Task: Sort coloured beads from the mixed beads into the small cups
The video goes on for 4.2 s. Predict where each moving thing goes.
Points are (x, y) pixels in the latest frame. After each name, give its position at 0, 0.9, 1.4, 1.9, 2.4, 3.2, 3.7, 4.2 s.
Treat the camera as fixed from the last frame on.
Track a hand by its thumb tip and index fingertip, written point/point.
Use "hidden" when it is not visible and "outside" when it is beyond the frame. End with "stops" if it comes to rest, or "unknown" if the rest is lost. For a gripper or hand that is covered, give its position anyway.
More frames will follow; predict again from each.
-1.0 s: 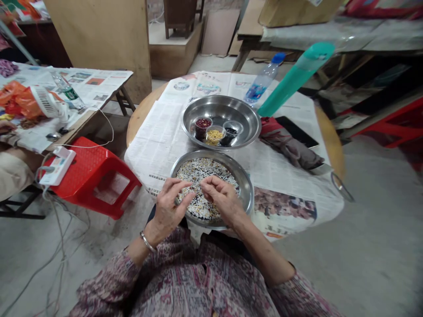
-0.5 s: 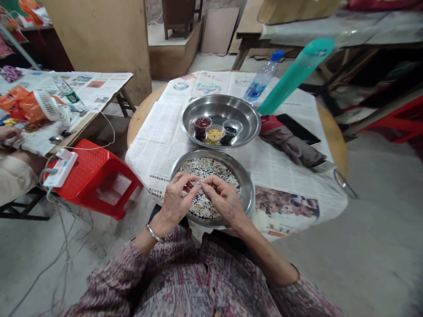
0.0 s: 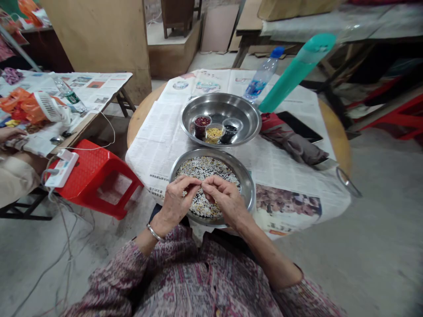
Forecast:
small bead: (201, 184) (200, 190) (200, 189) (192, 191) (187, 194) (150, 202) (130, 197) (123, 192)
left hand: (199, 186)/(203, 186) (196, 192)/(200, 193) (195, 192)/(199, 193) (188, 194)/(192, 195) (185, 197)/(189, 198) (149, 202)/(150, 204) (126, 197)/(127, 198) (123, 192)/(121, 192)
right hand: (201, 183)/(205, 192) (201, 189)/(203, 196) (204, 187)/(204, 190) (204, 189)/(200, 188) (202, 191)/(200, 187) (197, 205)/(196, 204) unknown

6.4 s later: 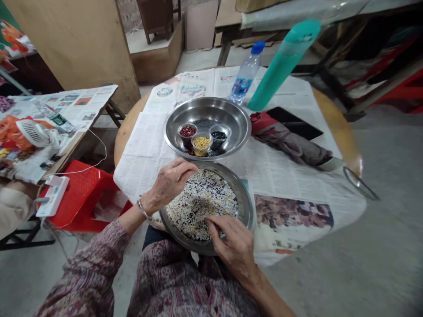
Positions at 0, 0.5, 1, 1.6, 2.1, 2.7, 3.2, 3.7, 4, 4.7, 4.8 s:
small yellow bead: hidden hidden hidden hidden hidden hidden (196, 191) (193, 183) (187, 140) hidden hidden
left hand: (195, 169)/(199, 170) (165, 182)/(166, 176) (166, 184)/(167, 178) stops
right hand: (210, 221)/(206, 220) (192, 229)/(188, 225) (209, 190)/(202, 189) (201, 208)/(196, 211) (201, 218)/(202, 221) (202, 188)/(199, 189) (198, 192)/(199, 195) (195, 185)/(195, 185) (187, 143)/(187, 142) (195, 229)/(191, 229) (199, 216)/(194, 215)

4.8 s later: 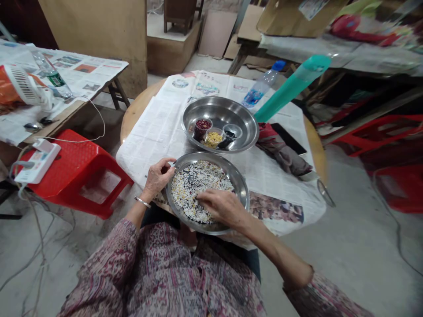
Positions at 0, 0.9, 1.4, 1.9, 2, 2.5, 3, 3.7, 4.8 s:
right hand: (202, 200)/(196, 200) (208, 191)/(204, 193) (212, 203)/(208, 204) (193, 197)/(187, 191) (188, 206)/(180, 202) (219, 187)/(215, 183) (193, 190)/(185, 189) (198, 182)/(194, 183) (216, 114)/(219, 104)

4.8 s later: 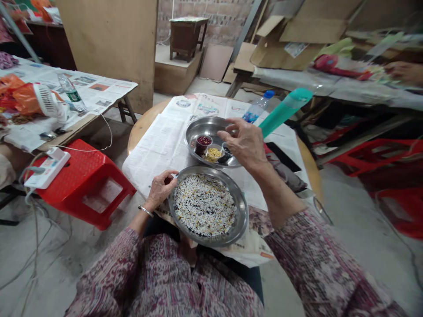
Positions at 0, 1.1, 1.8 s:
right hand: (217, 133)/(220, 125) (187, 194)/(184, 195) (189, 194)/(187, 196)

